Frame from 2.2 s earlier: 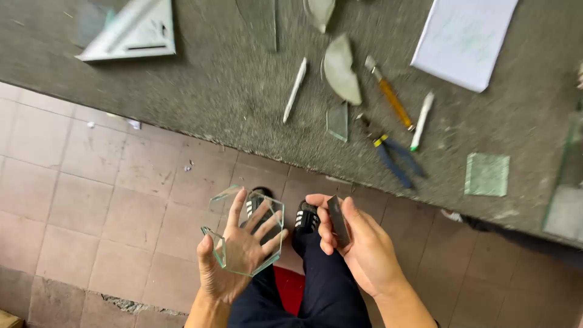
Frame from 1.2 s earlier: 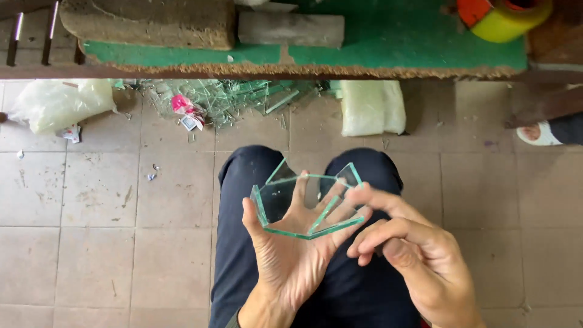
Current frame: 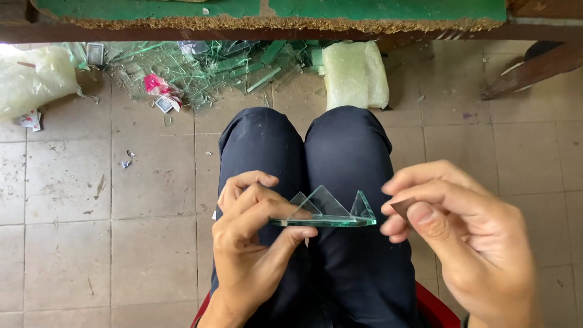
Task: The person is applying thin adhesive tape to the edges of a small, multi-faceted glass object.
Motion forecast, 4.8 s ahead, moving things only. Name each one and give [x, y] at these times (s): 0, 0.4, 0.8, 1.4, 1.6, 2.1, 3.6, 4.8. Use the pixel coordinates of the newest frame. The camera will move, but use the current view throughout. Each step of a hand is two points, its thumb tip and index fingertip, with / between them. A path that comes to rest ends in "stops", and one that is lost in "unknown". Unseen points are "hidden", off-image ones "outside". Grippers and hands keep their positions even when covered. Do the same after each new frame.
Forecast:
faceted clear glass dish: [321, 213] [322, 221] [319, 217] [323, 220] [320, 218] [320, 224] stops
thin metal blade: [405, 210] [379, 218] [373, 211] [375, 193] [373, 193] [374, 195] [365, 198] [365, 205]
left hand: [315, 221]/[308, 222] [331, 238]/[314, 225] [332, 237]/[315, 225] [324, 234]/[324, 218] [319, 226]/[321, 209] [324, 214]/[330, 204] stops
right hand: [410, 208]/[388, 208] [352, 208]/[352, 217] [344, 209]/[347, 215] [355, 188]/[360, 201] [351, 185]/[353, 198] [358, 197]/[361, 198] [355, 194]/[358, 192] [354, 203]/[359, 201]

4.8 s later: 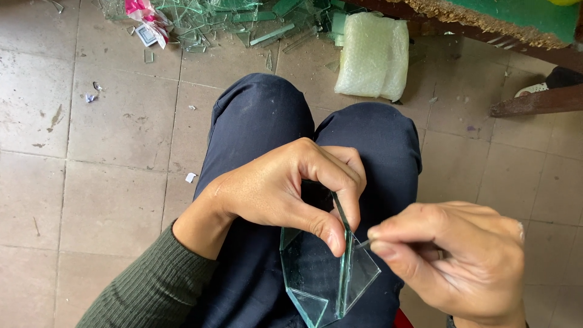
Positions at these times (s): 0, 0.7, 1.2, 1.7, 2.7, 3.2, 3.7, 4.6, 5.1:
thin metal blade: [384, 244] [384, 250] [378, 257] [379, 259] [377, 263] [380, 253] [377, 273] [379, 260] [375, 279]
right hand: [373, 238]/[377, 235] [372, 246]/[377, 241] [371, 258]/[373, 253] [371, 259]/[373, 252] [368, 262]/[372, 254] [374, 253]/[375, 243] [367, 273]/[369, 267] [375, 262]/[376, 254] [368, 278]/[368, 272]

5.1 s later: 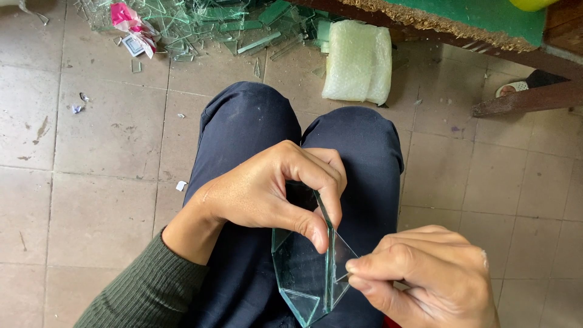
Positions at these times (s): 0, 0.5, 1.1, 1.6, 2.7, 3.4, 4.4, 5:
thin metal blade: [359, 275] [363, 264] [361, 271] [362, 283] [364, 271] [361, 294] [361, 295] [371, 250]
right hand: [351, 274]/[353, 269] [359, 262]/[360, 256] [353, 270]/[353, 260] [352, 279]/[354, 277] [357, 271]/[358, 261] [356, 292]/[356, 288] [354, 293]/[356, 288] [369, 247]/[365, 242]

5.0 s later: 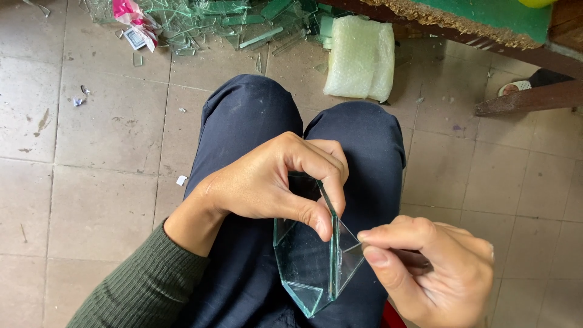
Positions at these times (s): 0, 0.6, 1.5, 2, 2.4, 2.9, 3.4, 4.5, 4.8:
thin metal blade: [372, 245] [368, 231] [366, 240] [371, 229] [364, 258] [368, 241] [364, 261] [420, 253] [366, 257]
right hand: [369, 241]/[366, 237] [366, 228]/[364, 224] [362, 240]/[359, 232] [369, 225]/[366, 218] [359, 254]/[354, 247] [364, 241]/[363, 232] [358, 261]/[355, 250] [423, 254]/[426, 235] [363, 258]/[356, 247]

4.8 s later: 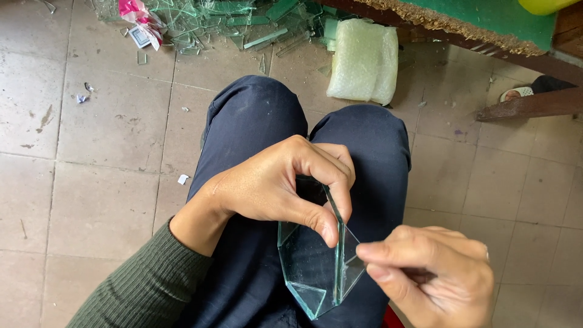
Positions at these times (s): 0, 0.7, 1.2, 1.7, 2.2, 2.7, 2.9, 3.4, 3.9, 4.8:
faceted clear glass dish: [320, 254] [320, 254] [319, 254] [320, 254] [319, 253] [321, 256] [315, 271] [351, 242] [349, 226] [353, 229]
thin metal blade: [370, 260] [373, 248] [366, 273] [366, 277] [369, 274] [371, 298] [394, 287] [397, 243] [374, 248] [375, 257]
left hand: [340, 245]/[342, 228] [340, 245]/[344, 227] [339, 244]/[343, 229] [339, 244]/[342, 228] [340, 242]/[342, 225] [338, 248]/[338, 228] [318, 278]/[330, 250] [352, 228]/[332, 213] [356, 219]/[336, 204] [365, 249]/[342, 209]
right hand: [366, 260]/[360, 249] [371, 248]/[368, 242] [366, 272]/[359, 264] [364, 274]/[359, 269] [365, 268]/[362, 262] [369, 290]/[362, 288] [403, 281]/[381, 269] [406, 244]/[389, 232] [387, 254]/[370, 230] [388, 270]/[377, 248]

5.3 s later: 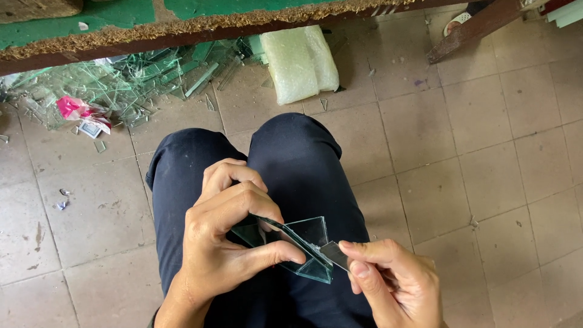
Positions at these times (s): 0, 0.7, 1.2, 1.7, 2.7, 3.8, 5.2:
thin metal blade: [343, 259] [333, 252] [333, 250] [335, 253] [340, 257] [338, 257] [340, 239]
right hand: [357, 264]/[342, 248] [348, 256]/[334, 244] [347, 254]/[330, 242] [349, 259]/[333, 242] [355, 262]/[338, 252] [349, 262]/[361, 254] [355, 246]/[368, 240]

